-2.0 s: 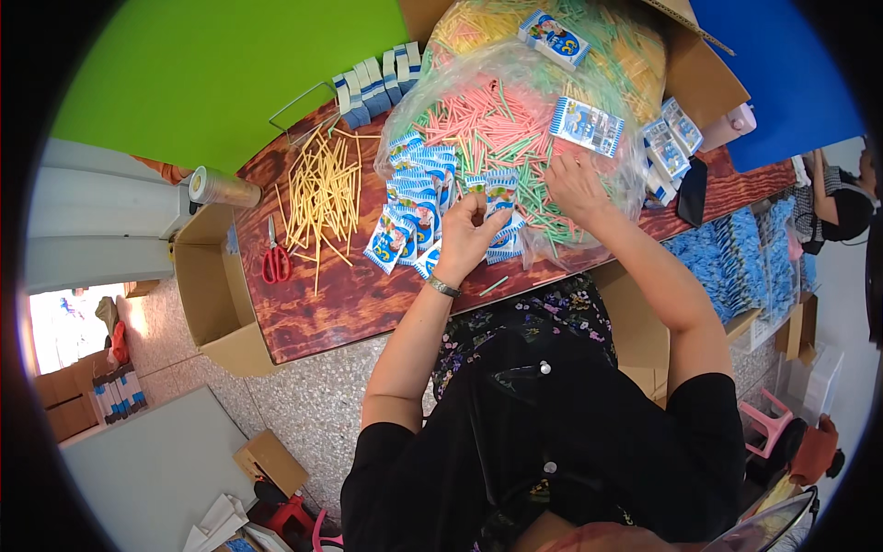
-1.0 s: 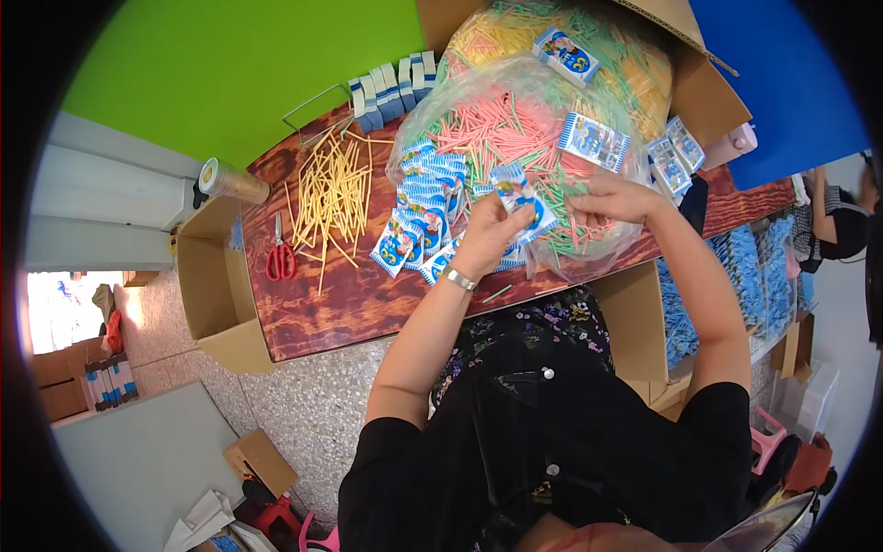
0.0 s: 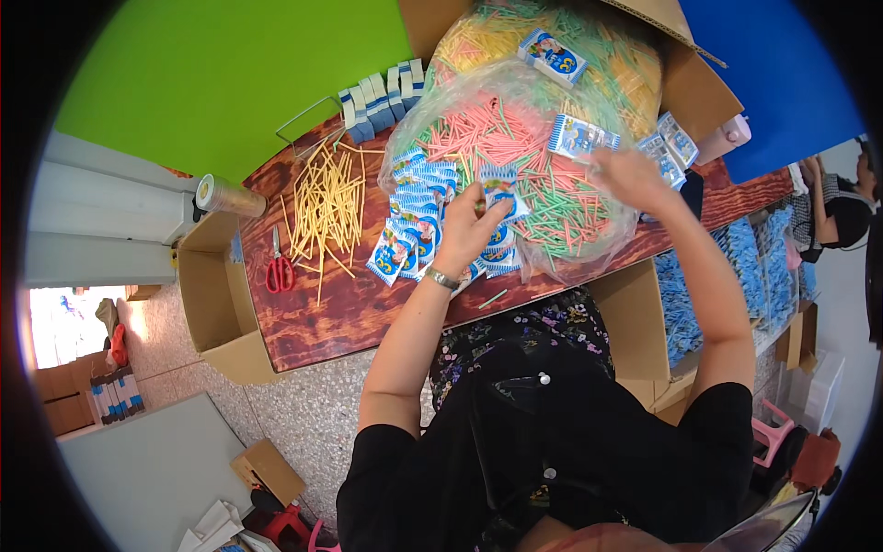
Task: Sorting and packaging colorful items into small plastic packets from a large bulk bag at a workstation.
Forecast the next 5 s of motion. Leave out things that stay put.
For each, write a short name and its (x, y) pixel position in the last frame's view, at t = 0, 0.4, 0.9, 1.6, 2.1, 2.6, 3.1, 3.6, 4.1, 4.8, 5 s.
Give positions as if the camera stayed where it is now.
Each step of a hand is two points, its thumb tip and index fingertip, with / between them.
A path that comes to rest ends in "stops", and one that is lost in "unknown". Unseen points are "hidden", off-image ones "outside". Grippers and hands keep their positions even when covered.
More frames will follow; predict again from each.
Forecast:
blue and white candy packet: (502, 195) (517, 205) (520, 203) (505, 203) (408, 235) (405, 237) (416, 232) hidden hidden hidden hidden
stack of blue and white candy packets: (417, 211) (417, 211) (417, 211) (417, 211) (417, 211) (417, 211) (403, 207) (385, 219) (360, 240) (343, 244) (342, 237)
small bunch of candy sticks: hidden hidden (551, 191) (519, 190) hidden hidden hidden hidden hidden hidden hidden
left hand: (510, 203)/(497, 203) (524, 223)/(501, 222) (513, 218)/(500, 212) (510, 215)/(498, 206) (408, 248)/(403, 236) (398, 251)/(385, 233) (422, 249)/(391, 212) (424, 251)/(382, 205) (432, 255)/(398, 211) (432, 262)/(374, 208) (439, 261)/(380, 203)
right hand: (594, 170)/(600, 163) (615, 142)/(618, 136) (560, 204)/(573, 204) (546, 208)/(534, 172) (505, 206)/(498, 193) (496, 203)/(495, 186) (451, 180)/(446, 160) (421, 172)/(413, 164) (427, 240)/(407, 203) (433, 252)/(396, 198) (407, 242)/(399, 183)

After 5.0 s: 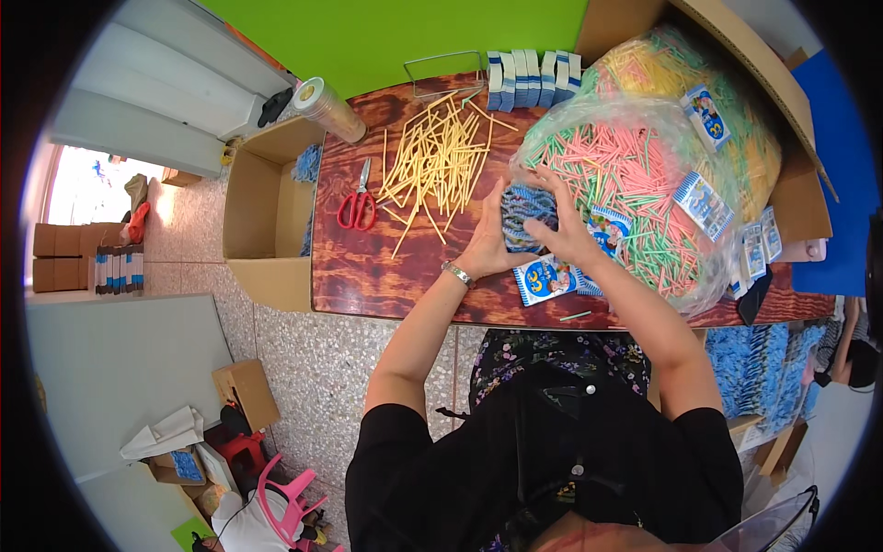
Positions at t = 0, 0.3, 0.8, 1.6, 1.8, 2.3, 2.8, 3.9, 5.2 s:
stack of blue and white candy packets: (527, 217) (511, 220) (605, 226) (820, 455) (812, 455) (789, 396) hidden hidden hidden
left hand: (534, 259)/(499, 180) (530, 258)/(487, 181) (506, 226)/(486, 177) (707, 364)/(759, 338) (719, 385)/(757, 351) (718, 357)/(737, 338) (677, 332)/(688, 315) (660, 339)/(663, 332) (549, 291)/(538, 248)
right hand: (524, 232)/(535, 170) (524, 208)/(520, 177) (504, 224)/(500, 173) (738, 349)/(743, 337) (740, 364)/(742, 359) (744, 337)/(742, 348) (752, 295)/(763, 306) (752, 343)/(751, 339) (616, 217)/(618, 205)

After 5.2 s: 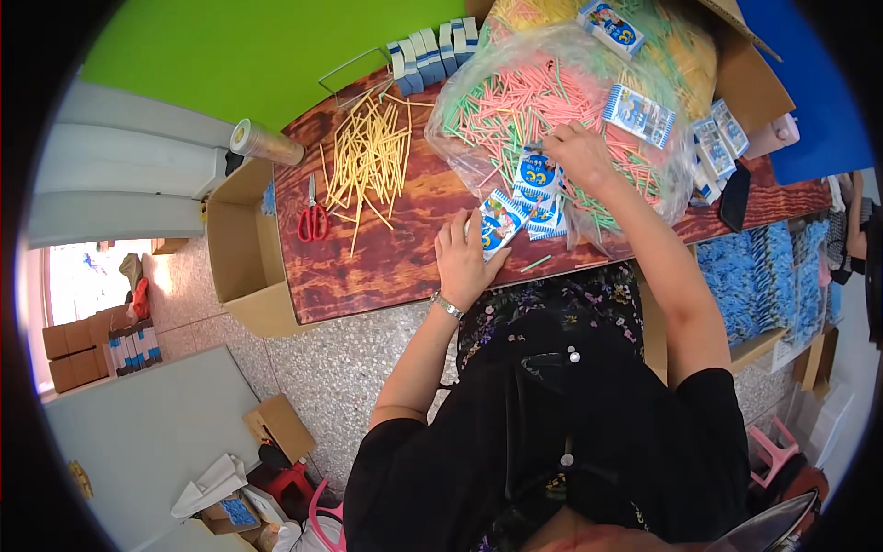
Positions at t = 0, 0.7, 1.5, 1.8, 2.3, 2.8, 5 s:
blue and white candy packet: (538, 168) (569, 213) (563, 183) (529, 210) (484, 199) (489, 199) (572, 207)
left hand: (504, 247)/(477, 208) (570, 212)/(565, 210) (561, 183)/(562, 184) (523, 194)/(525, 203) (479, 191)/(490, 194) (485, 196)/(491, 194) (583, 225)/(567, 218)
right hand: (553, 157)/(550, 144) (591, 194)/(587, 183) (573, 168)/(572, 157) (584, 252)/(582, 233) (545, 267)/(547, 259) (545, 218)/(539, 210) (622, 165)/(620, 156)

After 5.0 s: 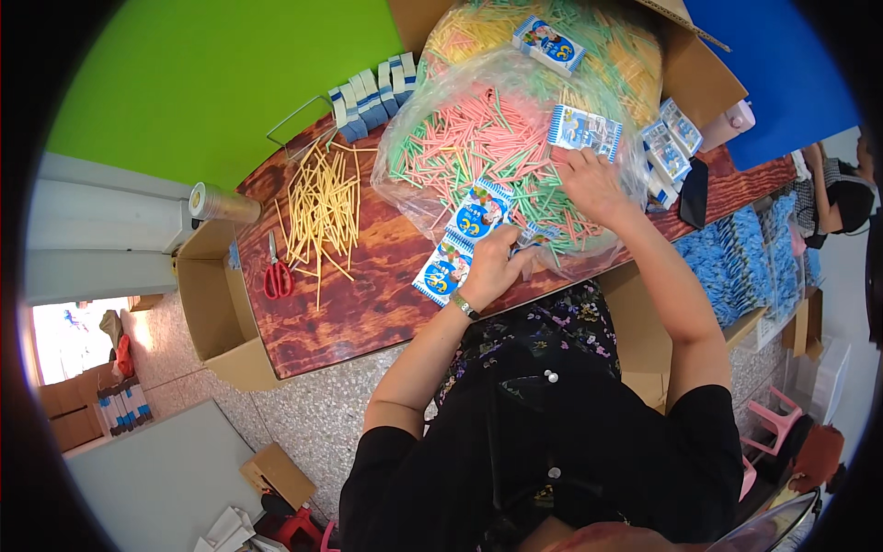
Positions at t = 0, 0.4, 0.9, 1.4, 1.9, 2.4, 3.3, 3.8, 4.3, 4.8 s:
blue and white candy packet: (526, 237) (526, 203) (524, 197) (513, 198) (433, 192) (428, 182) (423, 192) stops
blue and white candy packet: (480, 211) (480, 211) (480, 211) (480, 211) (480, 211) (480, 211) (480, 202) (489, 203) (496, 210) (505, 198)
small bunch of candy sticks: hidden (571, 154) (549, 177) (516, 165) hidden hidden hidden hidden hidden hidden
left hand: (539, 253)/(522, 248) (531, 226)/(513, 206) (531, 218)/(515, 193) (528, 214)/(512, 181) (447, 201)/(436, 178) (427, 182)/(413, 156) (473, 213)/(463, 171) (479, 202)/(470, 208) (493, 203)/(475, 203) (503, 190)/(499, 197)
right hand: (573, 183)/(571, 174) (573, 165)/(581, 171) (572, 180)/(565, 165) (543, 175)/(529, 152) (517, 198)/(513, 188) (505, 192)/(509, 178) (504, 180)/(497, 165) (500, 186)/(500, 179) (509, 180)/(506, 168) (517, 169)/(523, 166)

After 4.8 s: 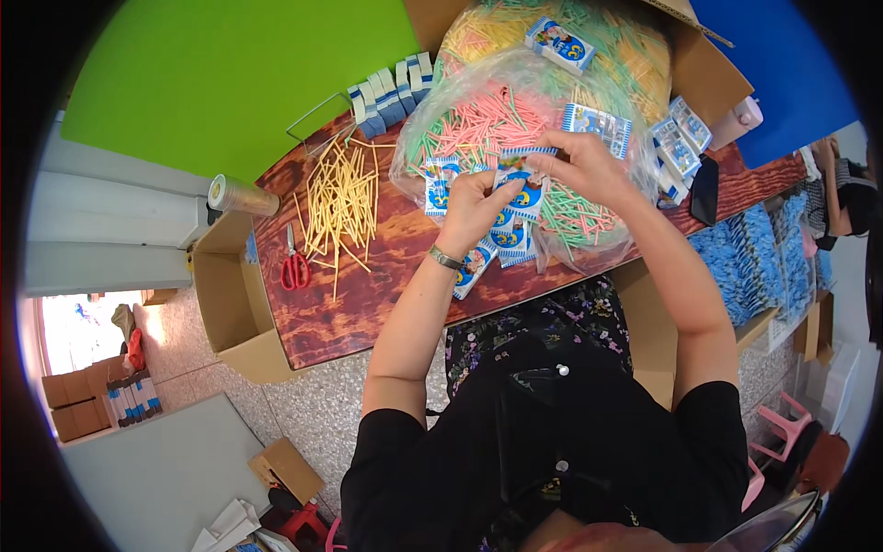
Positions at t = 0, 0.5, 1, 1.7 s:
blue and white candy packet: (521, 179) (547, 172) (503, 187) (502, 191)
left hand: (519, 184)/(516, 191) (546, 187)/(541, 190) (518, 198)/(494, 204) (520, 206)/(501, 208)
right hand: (533, 164)/(539, 161) (550, 164)/(548, 156) (601, 192)/(598, 183) (576, 192)/(575, 175)

